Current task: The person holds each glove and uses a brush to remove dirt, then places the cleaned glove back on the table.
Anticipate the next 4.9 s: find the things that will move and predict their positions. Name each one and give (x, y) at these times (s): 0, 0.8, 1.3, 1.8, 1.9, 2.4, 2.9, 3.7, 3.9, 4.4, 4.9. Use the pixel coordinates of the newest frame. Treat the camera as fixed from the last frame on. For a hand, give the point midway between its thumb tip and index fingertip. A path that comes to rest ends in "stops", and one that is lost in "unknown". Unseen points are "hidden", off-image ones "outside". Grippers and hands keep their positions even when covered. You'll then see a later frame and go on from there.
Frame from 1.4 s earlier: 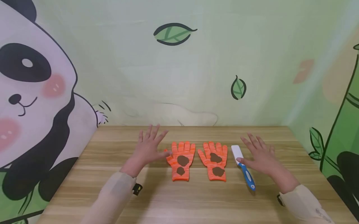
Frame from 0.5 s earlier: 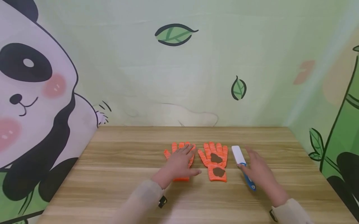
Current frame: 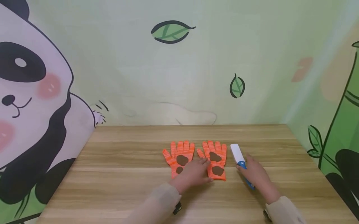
white brush with blue handle: (242, 166) (234, 157) (231, 159) (230, 159) (229, 160) (228, 161) (229, 160) (229, 161) (228, 161) (230, 157) (230, 162)
right hand: (236, 156) (230, 155) (226, 157) (225, 157) (224, 158) stops

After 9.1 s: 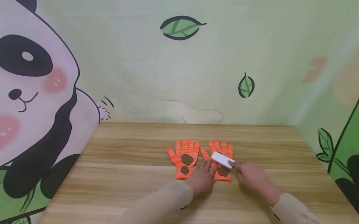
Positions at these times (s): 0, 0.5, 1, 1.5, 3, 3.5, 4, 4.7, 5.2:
white brush with blue handle: (232, 164) (237, 159) (233, 162) hidden (242, 157) (243, 158) (239, 163) (239, 157) (237, 161)

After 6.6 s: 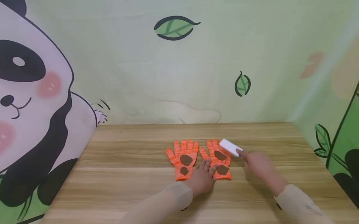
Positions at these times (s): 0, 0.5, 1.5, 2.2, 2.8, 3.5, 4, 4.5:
white brush with blue handle: hidden hidden (229, 156) (238, 159) (240, 163) (241, 165) (237, 166) (236, 165)
left hand: (212, 166) (212, 167) (209, 156) stops

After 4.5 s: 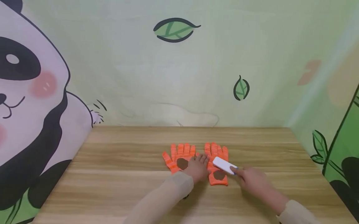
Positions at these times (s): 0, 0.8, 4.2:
white brush with blue handle: (233, 170) (241, 173) (250, 171)
right hand: (226, 167) (233, 169) (239, 167)

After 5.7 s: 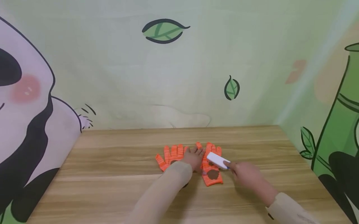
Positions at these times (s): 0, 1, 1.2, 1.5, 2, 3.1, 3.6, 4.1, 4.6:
white brush with blue handle: (227, 164) (236, 163) (237, 163) (238, 161) (234, 165) (236, 169) (221, 174) (221, 176) (227, 179)
brown dirt patch: hidden (216, 164) (217, 162) (220, 158) (225, 153) (226, 148) stops

